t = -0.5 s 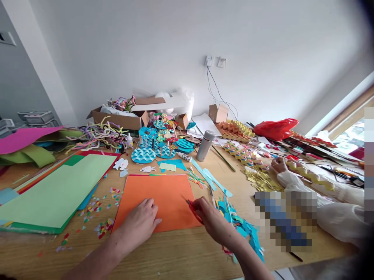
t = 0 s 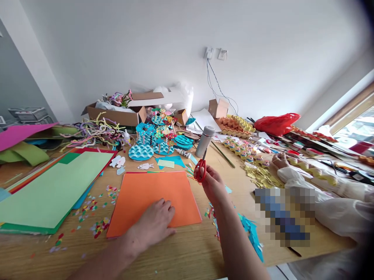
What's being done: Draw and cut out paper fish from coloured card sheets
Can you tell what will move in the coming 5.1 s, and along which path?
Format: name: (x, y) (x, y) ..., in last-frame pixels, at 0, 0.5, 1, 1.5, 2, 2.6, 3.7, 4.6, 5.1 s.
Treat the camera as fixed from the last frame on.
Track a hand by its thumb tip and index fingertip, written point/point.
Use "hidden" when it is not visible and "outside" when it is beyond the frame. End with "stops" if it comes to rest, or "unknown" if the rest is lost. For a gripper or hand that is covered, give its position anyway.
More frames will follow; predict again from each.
orange card sheet: (155, 201) (155, 201) (152, 198) (153, 196) (153, 196) (159, 198) (126, 157) (131, 161) (132, 161)
red-handled scissors: (201, 168) (200, 172) (203, 173) (204, 177) (198, 182) (202, 179) (191, 185) (183, 194) (184, 196)
left hand: (175, 229)/(173, 216) (173, 220)/(169, 221) (167, 211)/(167, 219) (163, 208)/(165, 210) (163, 213)/(169, 217) (174, 238)/(190, 236) (118, 165)/(116, 158) (119, 168)/(118, 158) (118, 169)/(117, 159)
right hand: (202, 167)/(199, 165) (198, 170)/(196, 170) (201, 170)/(201, 172) (197, 170)/(201, 177) (190, 175)/(191, 183) (193, 179)/(192, 177) (189, 180)/(187, 188) (177, 195)/(179, 197) (175, 200)/(180, 198)

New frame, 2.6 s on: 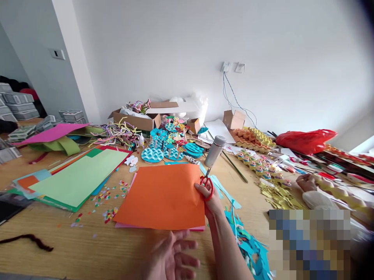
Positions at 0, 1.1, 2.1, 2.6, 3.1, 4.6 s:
orange card sheet: (164, 198) (139, 156) (143, 160) (144, 161) hidden (147, 164)
red-handled scissors: (206, 184) (194, 189) (187, 197) stops
left hand: (172, 234)/(189, 239) (132, 161)/(132, 156) (133, 164)/(133, 156) (132, 165)/(132, 157) unknown
right hand: (197, 184)/(197, 182) (193, 184)/(191, 192) (180, 196)/(182, 200) (178, 202)/(183, 201) (178, 201)/(182, 202) (181, 196)/(184, 202)

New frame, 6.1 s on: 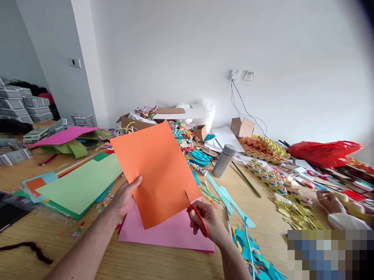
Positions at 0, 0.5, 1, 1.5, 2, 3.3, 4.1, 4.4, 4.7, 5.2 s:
left hand: (143, 176)/(145, 167) (143, 176)/(145, 167) (143, 176)/(146, 168) (145, 177)/(146, 168) (144, 177)/(146, 168) (145, 178)/(147, 170) (145, 179)/(148, 171) (149, 185)/(150, 175) stops

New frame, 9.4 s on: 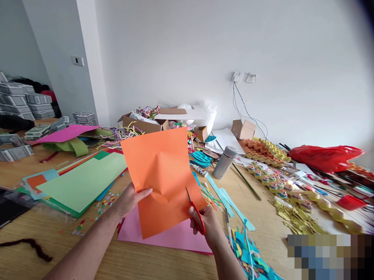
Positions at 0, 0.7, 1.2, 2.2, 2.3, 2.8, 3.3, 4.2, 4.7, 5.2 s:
red-handled scissors: (195, 212) (194, 218) (218, 216) (213, 208) (212, 208) (212, 207) (211, 207) (211, 207) (210, 206) (208, 205)
left hand: (152, 189)/(153, 181) (149, 184)/(150, 176) (144, 185)/(147, 176) (144, 190)/(150, 181) stops
right hand: (185, 207)/(192, 225) (187, 212)/(187, 224) (205, 217)/(207, 221) (207, 219)/(221, 220) (205, 218)/(220, 219) (206, 219)/(220, 217) (205, 218)/(219, 217) (205, 217)/(217, 217) (203, 217)/(219, 214) (201, 217)/(216, 214)

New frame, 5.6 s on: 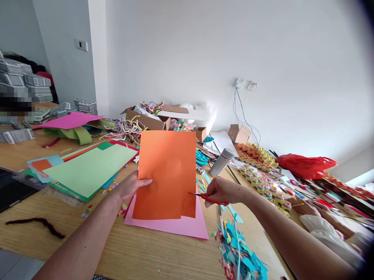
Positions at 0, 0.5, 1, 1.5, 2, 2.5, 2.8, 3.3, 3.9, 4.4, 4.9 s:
orange card sheet: (166, 176) (166, 176) (166, 175) (166, 175) (165, 175) (165, 175) (165, 174) (165, 177) (164, 184) (167, 182) (167, 181)
red-handled scissors: (209, 198) (208, 198) (207, 197) (206, 197) (205, 196) (205, 196) (204, 197) (207, 201) (202, 206) stops
right hand: (203, 206)/(212, 206) (202, 206)/(215, 204) (202, 206)/(213, 204) (202, 206)/(206, 201) (200, 204)/(208, 203) (200, 205)/(209, 204) (197, 203)/(209, 202) (202, 210)/(209, 210) (196, 214)/(210, 214) (194, 214)/(209, 215) (193, 214)/(207, 214)

